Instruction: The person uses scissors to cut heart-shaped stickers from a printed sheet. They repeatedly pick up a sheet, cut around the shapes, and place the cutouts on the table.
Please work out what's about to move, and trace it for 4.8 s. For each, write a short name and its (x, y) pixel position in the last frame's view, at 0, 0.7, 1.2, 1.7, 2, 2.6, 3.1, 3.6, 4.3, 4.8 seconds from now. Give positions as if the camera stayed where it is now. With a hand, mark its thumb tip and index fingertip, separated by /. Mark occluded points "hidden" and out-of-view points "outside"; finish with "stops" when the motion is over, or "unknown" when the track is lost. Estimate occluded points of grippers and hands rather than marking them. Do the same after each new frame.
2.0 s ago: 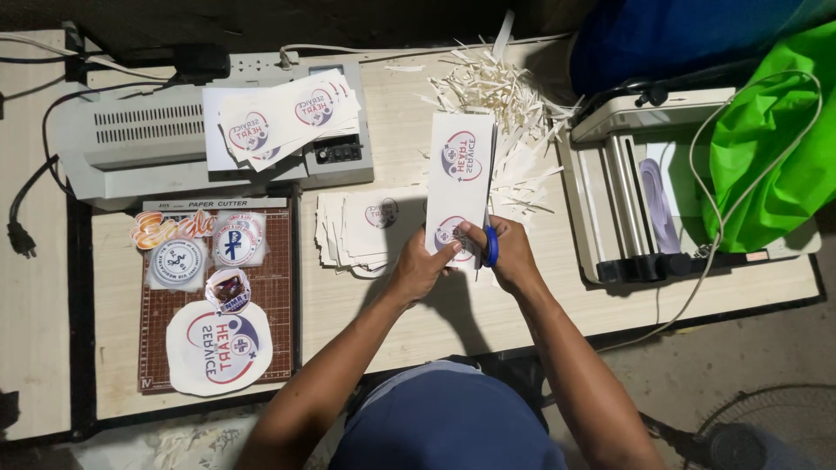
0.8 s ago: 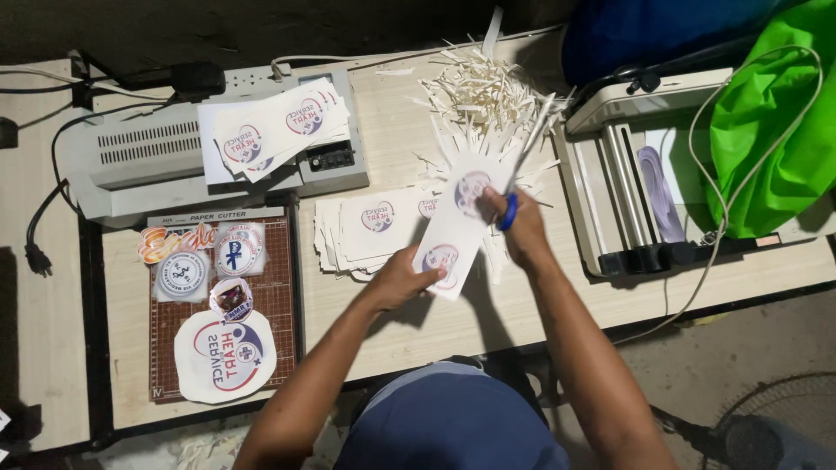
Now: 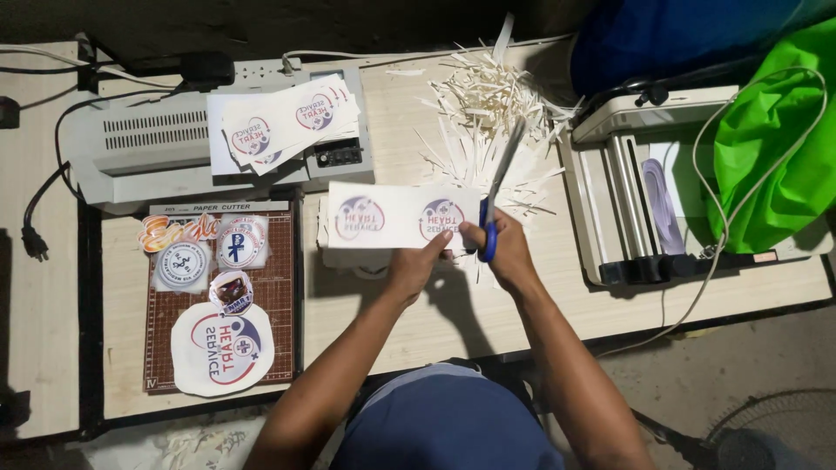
blue-handled scissors: (492, 202) (446, 252) (450, 251) (456, 242) (462, 234) (469, 242) (507, 220) (484, 230) (451, 264) (453, 265)
sheet with two heart logos: (400, 217) (369, 199) (373, 196) (388, 199) (396, 207) (405, 208) (430, 220) (441, 177) (421, 161) (422, 158)
left hand: (448, 234)/(446, 224) (421, 203)/(417, 192) (425, 201)/(425, 193) (436, 209)/(432, 202) (444, 217)/(442, 213) (450, 224)/(449, 218) (455, 266)/(458, 241) (443, 235)/(437, 219) (430, 211)/(424, 197) (433, 211)/(427, 199)
right hand: (462, 225)/(467, 228) (425, 282)/(432, 284) (430, 276)/(439, 286) (436, 266)/(445, 274) (439, 258)/(446, 267) (447, 264)/(456, 275) (480, 245)/(483, 242) (458, 250)/(465, 250) (431, 290)/(436, 291) (433, 286)/(443, 296)

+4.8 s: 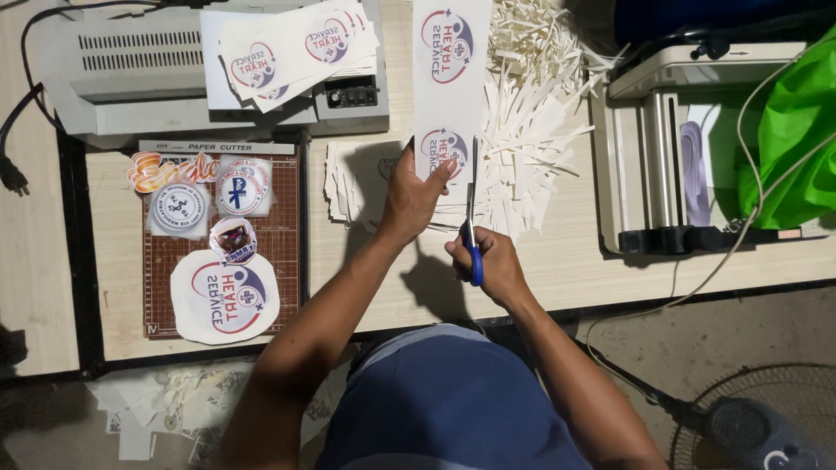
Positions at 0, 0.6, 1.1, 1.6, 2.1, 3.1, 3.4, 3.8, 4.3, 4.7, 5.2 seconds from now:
blue-handled scissors: (470, 222) (481, 206) (481, 206) (497, 193) (500, 194) (547, 172) (585, 166) (556, 170) (526, 184) (521, 189) (506, 204)
sheet with two heart logos: (447, 98) (466, 116) (465, 116) (478, 138) (482, 143) (503, 178) (496, 179) (462, 166) (296, 40) (294, 34) (299, 49)
left hand: (454, 161)/(448, 147) (463, 182)/(458, 163) (462, 182)/(459, 162) (470, 200)/(469, 186) (472, 204)/(470, 184) (486, 231)/(484, 209) (447, 207)/(447, 189) (408, 174)/(406, 163) (256, 64)/(252, 57) (254, 62)/(219, 48) (378, 160)/(363, 140)
right hand: (446, 244)/(457, 254) (455, 229)/(462, 236) (455, 227)/(465, 239) (469, 207)/(467, 214) (472, 207)/(471, 216) (520, 184)/(515, 187) (543, 181)/(545, 182) (517, 185)/(516, 187) (499, 201)/(496, 204) (495, 208)/(493, 211) (484, 225)/(481, 227)

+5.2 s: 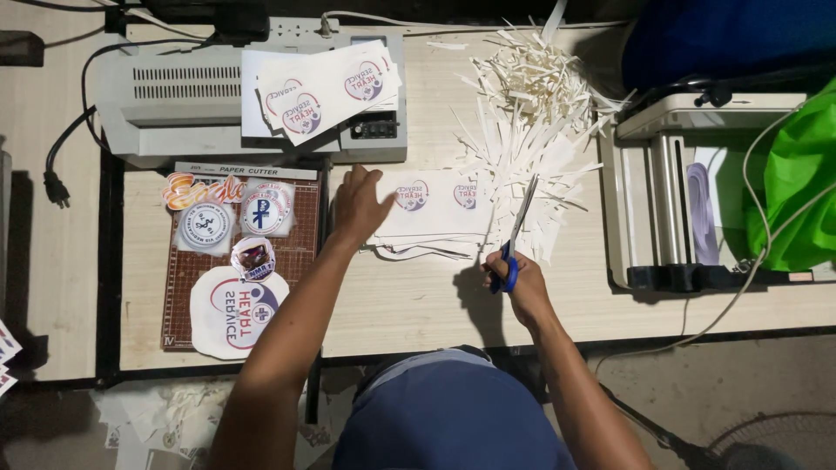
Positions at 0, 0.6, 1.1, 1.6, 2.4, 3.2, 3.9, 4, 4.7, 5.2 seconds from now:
blue-handled scissors: (513, 239) (511, 246) (508, 248) (543, 229) (581, 189) (463, 262) (472, 251) (473, 252) (482, 241) (485, 240)
sheet with two heart logos: (434, 204) (437, 204) (439, 206) (454, 206) (480, 227) (434, 102) (455, 102) (457, 103) (473, 131) (468, 136)
left hand: (394, 195)/(380, 175) (407, 214)/(387, 170) (402, 194)/(400, 187) (391, 183)/(393, 174) (436, 281)/(447, 231) (431, 179)/(439, 178) (450, 188)/(453, 189) (451, 186)/(455, 183) (461, 208)/(462, 202) (463, 213)/(466, 206)
right hand: (492, 258)/(489, 261) (489, 263)/(486, 267) (487, 263)/(482, 266) (522, 234)/(513, 243) (544, 214)/(547, 207) (440, 298)/(446, 289) (450, 279)/(452, 283) (450, 276)/(456, 283) (459, 263)/(465, 271) (460, 260)/(467, 274)

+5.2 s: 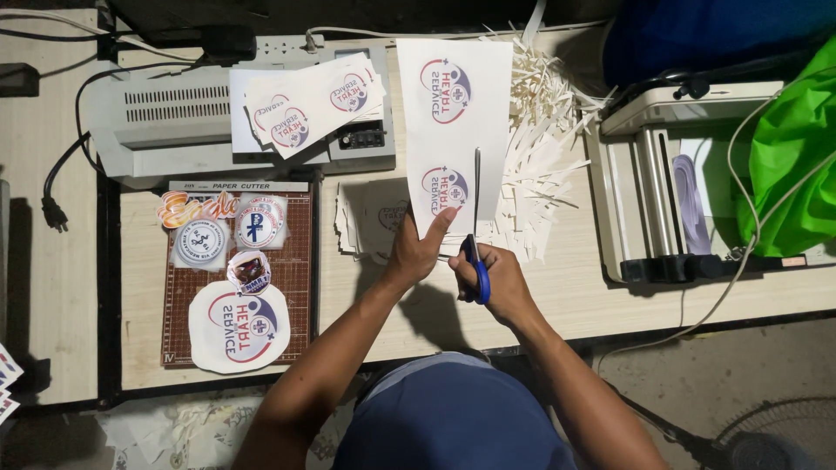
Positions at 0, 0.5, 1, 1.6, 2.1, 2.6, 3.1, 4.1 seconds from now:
blue-handled scissors: (474, 238) (483, 226) (483, 226) (510, 210) (516, 206) (526, 194) (525, 202) (549, 193)
sheet with two heart logos: (452, 137) (464, 154) (465, 157) (481, 180) (484, 191) (488, 197) (487, 211) (452, 255)
left hand: (451, 212)/(454, 205) (454, 228)/(457, 220) (456, 229)/(459, 223) (473, 248)/(471, 226) (472, 256)/(473, 235) (463, 251)/(448, 218) (434, 216)/(409, 183) (432, 247)/(444, 217)
right hand: (450, 258)/(459, 272) (458, 245)/(462, 254) (458, 241)/(463, 256) (482, 218)/(476, 218) (485, 214)/(480, 216) (490, 209)/(490, 207) (494, 219)/(493, 216) (522, 213)/(523, 209)

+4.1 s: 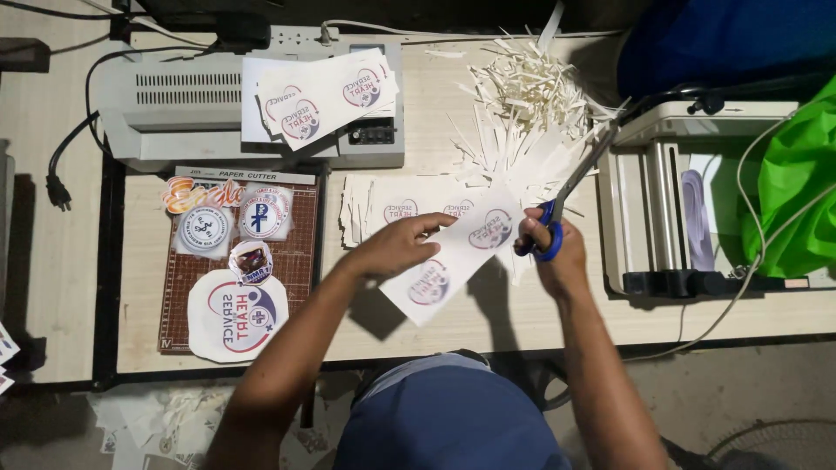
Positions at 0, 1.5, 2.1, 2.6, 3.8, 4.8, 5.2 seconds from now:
blue-handled scissors: (559, 200) (474, 254) (479, 253) (498, 242) (520, 224) (474, 256) (485, 250)
sheet with two heart logos: (457, 256) (406, 187) (418, 184) (435, 188) (466, 186) (449, 146) (466, 157)
left hand: (438, 247)/(452, 217) (462, 201)/(456, 185) (473, 197)/(468, 184) (486, 211)/(481, 197) (478, 218)/(467, 197) (461, 194)/(455, 166) (469, 212)/(462, 169)
right hand: (531, 218)/(531, 214) (451, 283)/(453, 282) (455, 276)/(464, 285) (472, 264)/(472, 270) (495, 238)/(500, 238) (453, 280)/(459, 289) (461, 269)/(466, 278)

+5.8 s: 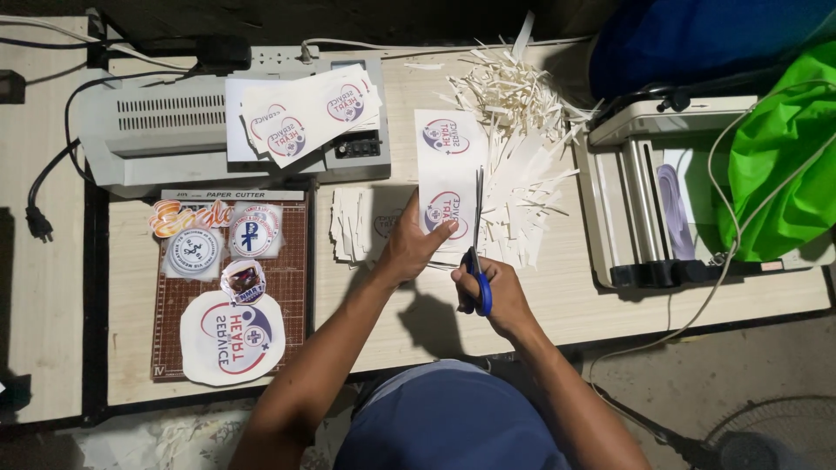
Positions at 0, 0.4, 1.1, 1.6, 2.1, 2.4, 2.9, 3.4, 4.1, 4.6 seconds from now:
sheet with two heart logos: (448, 174) (459, 181) (453, 188) (449, 183) (450, 180) (439, 175) (447, 180) (448, 184) (447, 194) (455, 203)
left hand: (457, 223)/(449, 187) (461, 230)/(453, 193) (458, 239)/(451, 202) (459, 233)/(452, 196) (457, 228)/(449, 193) (448, 222)/(439, 188) (458, 231)/(449, 194) (457, 225)/(436, 175) (440, 222)/(453, 175) (443, 231)/(460, 186)

